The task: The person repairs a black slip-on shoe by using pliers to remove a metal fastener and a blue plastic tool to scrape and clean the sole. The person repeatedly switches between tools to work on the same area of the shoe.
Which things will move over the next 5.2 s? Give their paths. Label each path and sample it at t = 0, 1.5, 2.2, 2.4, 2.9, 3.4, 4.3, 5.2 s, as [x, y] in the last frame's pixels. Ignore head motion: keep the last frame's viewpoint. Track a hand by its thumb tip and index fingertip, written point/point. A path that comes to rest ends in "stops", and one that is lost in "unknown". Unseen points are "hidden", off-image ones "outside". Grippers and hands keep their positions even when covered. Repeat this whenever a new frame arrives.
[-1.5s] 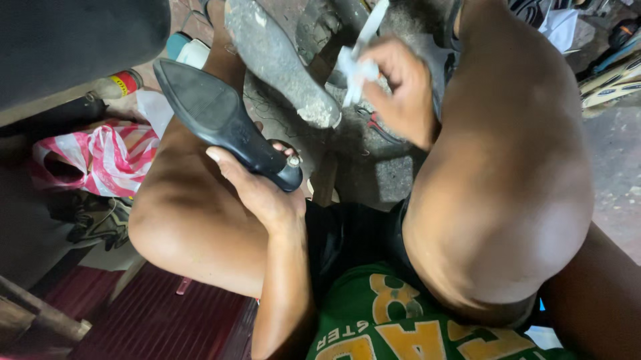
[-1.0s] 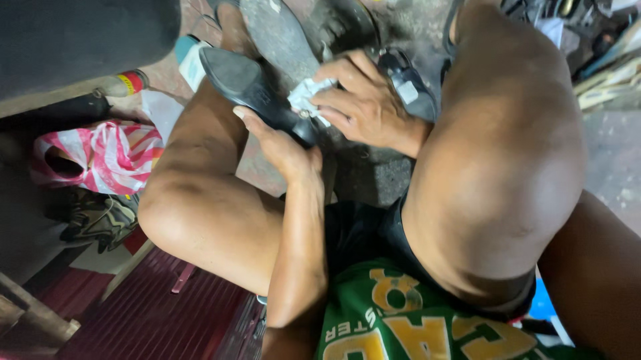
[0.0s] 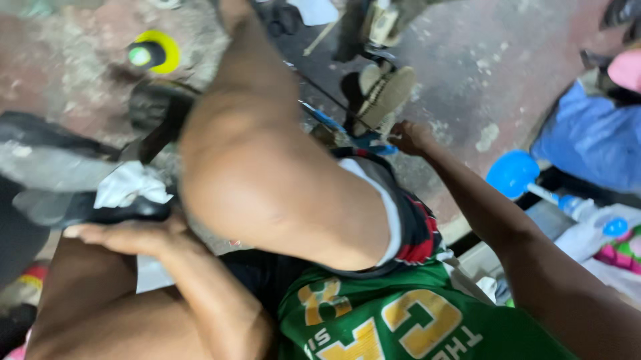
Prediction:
black pointed heeled shoe: [92, 208] [66, 200] [67, 172] [77, 169] [99, 184] [104, 200] [113, 191] [87, 191]
blue hacksaw: [335, 122] hidden [464, 171] [404, 211] [153, 171] [139, 192] [162, 169] [132, 172]
left hand: [69, 229]/[101, 191] [60, 229]/[70, 186] [70, 198]/[81, 159] [78, 193]/[90, 159] [86, 206]/[103, 172] [91, 221]/[108, 183] [100, 216]/[122, 177] [66, 218]/[83, 180]
right hand: [382, 137]/[385, 127] [389, 152]/[397, 142] [489, 239]/[464, 226] [419, 289]/[409, 278] [186, 231]/[202, 228] [178, 242]/[207, 238] [203, 216]/[233, 220] [178, 216]/[199, 217]

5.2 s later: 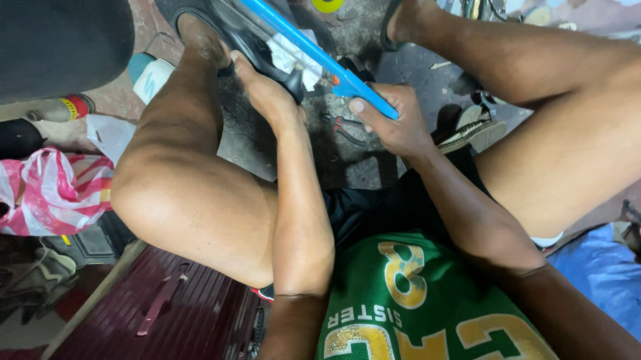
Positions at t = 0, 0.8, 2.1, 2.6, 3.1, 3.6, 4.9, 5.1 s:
black pointed heeled shoe: [254, 47] [264, 50] [247, 46] [242, 29] [268, 30] [276, 41] [278, 35] [279, 32]
white cloth scrap: [295, 57] [295, 57] [320, 48] [324, 45] [346, 34] stops
blue hacksaw: [311, 52] [321, 55] [330, 31] [345, 33] [332, 34] [334, 43] [372, 54] [369, 46]
left hand: [231, 54]/[250, 38] [241, 53]/[253, 40] [261, 56]/[265, 55] [261, 28]/[252, 26] [244, 34]/[265, 23] [253, 45]/[283, 38] [255, 42]/[256, 24] [261, 41]/[273, 25]
right hand: [353, 102]/[358, 117] [357, 95]/[354, 105] [335, 61]/[325, 46] [343, 57]/[332, 50] [370, 82]/[368, 96] [372, 82]/[372, 98] [393, 94]/[396, 114] [386, 78]/[390, 103]

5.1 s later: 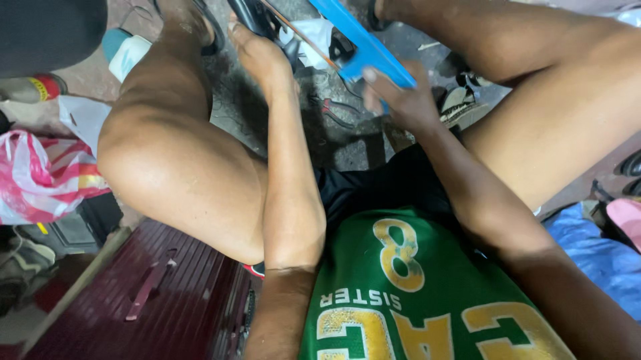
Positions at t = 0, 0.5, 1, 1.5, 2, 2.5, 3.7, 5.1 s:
black pointed heeled shoe: [255, 18] [264, 14] [270, 25] [265, 22] [272, 16] [271, 12] [268, 8] outside
blue hacksaw: [346, 38] [355, 30] [348, 33] [361, 54] [369, 50] [365, 40] [360, 43] [346, 17]
left hand: [236, 28]/[249, 10] [239, 18]/[244, 3] [241, 16]/outside [237, 22]/[237, 5] [246, 20]/[245, 3] [243, 4]/outside [247, 19]/[251, 2] outside
right hand: [363, 72]/[367, 97] [355, 60]/[361, 85] [346, 51]/[351, 73] [386, 94]/[388, 115] [387, 92]/[385, 101] [370, 77]/[376, 97] [381, 85]/[386, 109] [348, 44]/[343, 47]

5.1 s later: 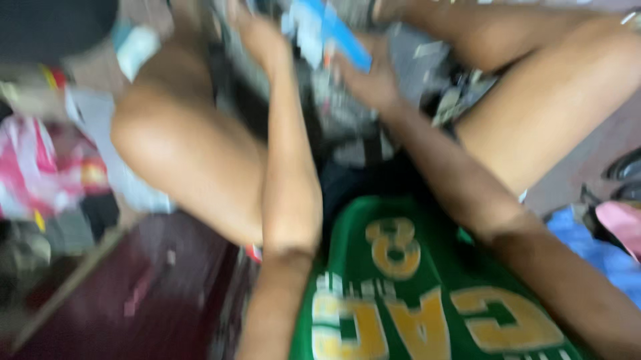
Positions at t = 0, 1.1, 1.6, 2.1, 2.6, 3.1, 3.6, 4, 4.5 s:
black pointed heeled shoe: [262, 8] [251, 26] [287, 21] [293, 34] [299, 44] [293, 30] [262, 20] [262, 21] [259, 14]
blue hacksaw: [333, 28] [398, 19] [389, 24] [385, 36] [385, 39] [401, 36] [394, 30] [395, 29] [400, 16]
left hand: [238, 5]/outside [208, 51]/[260, 10] [247, 66]/outside [255, 51]/outside [261, 51]/[269, 3] [255, 39]/[301, 25] [240, 61]/[287, 24] [243, 65]/[287, 29] [245, 66]/[287, 25]
right hand: [335, 53]/[330, 55] [358, 86]/[375, 82] [357, 79]/[392, 90] [365, 83]/[390, 93] [366, 87]/[398, 93] [369, 88]/[399, 98] [354, 103]/[399, 104] [353, 106]/[393, 105] [355, 86]/[397, 93]

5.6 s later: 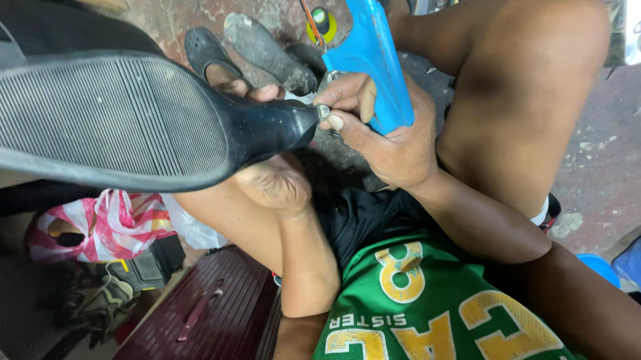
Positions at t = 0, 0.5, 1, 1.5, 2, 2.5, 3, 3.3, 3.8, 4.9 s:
black pointed heeled shoe: [165, 125] [248, 216] [317, 233] [316, 220] [328, 149] [279, 177] [264, 184] [252, 185] [247, 172] [256, 175]
white cloth scrap: [298, 98] [298, 98] [298, 98] [298, 98] [298, 98] [298, 98] [298, 98] [298, 98] [298, 98] [242, 87]
blue hacksaw: [363, 48] [379, 30] [341, 53] [281, 93] [283, 66] [269, 72] [288, 147] [272, 143] [270, 133] [236, 120]
left hand: [247, 180]/[233, 96] [319, 150]/[247, 140] [335, 178]/[280, 202] [242, 198]/[239, 151] [262, 117]/[275, 105] [206, 139]/[227, 115] [182, 148]/[206, 117] [171, 162]/[193, 134] [180, 146]/[202, 124] [195, 135]/[224, 114]
right hand: [335, 116]/[369, 121] [334, 119]/[366, 120] [314, 149]/[345, 136] [304, 166]/[308, 141] [381, 132]/[383, 133] [374, 144]/[386, 145] [347, 174]/[356, 165] [348, 179]/[353, 166] [335, 171]/[334, 165] [295, 104]/[289, 101]

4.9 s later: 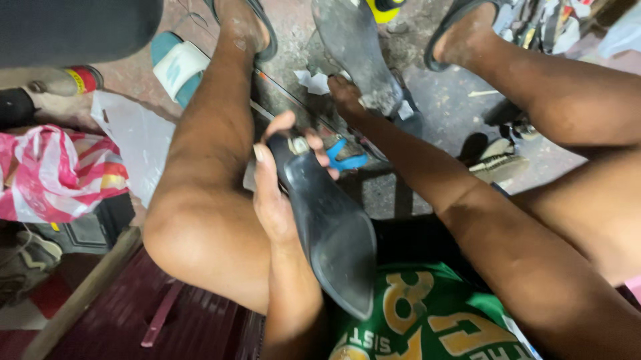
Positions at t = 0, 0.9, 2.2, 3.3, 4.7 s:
black pointed heeled shoe: [322, 220] [345, 204] [385, 162] [391, 130] [407, 145]
white cloth scrap: [314, 82] [360, 105] [387, 91] stops
blue hacksaw: [301, 125] [301, 125] [301, 125] [432, 262] [426, 93]
left hand: [251, 149]/[286, 117] [285, 141]/[311, 114] [332, 101]/[350, 88] [334, 75]/[350, 61] [345, 89]/[363, 82]
right hand: [326, 85]/[321, 80] [390, 107]/[390, 84] [360, 154]/[352, 142] [495, 280]/[453, 241] [449, 143]/[458, 147]

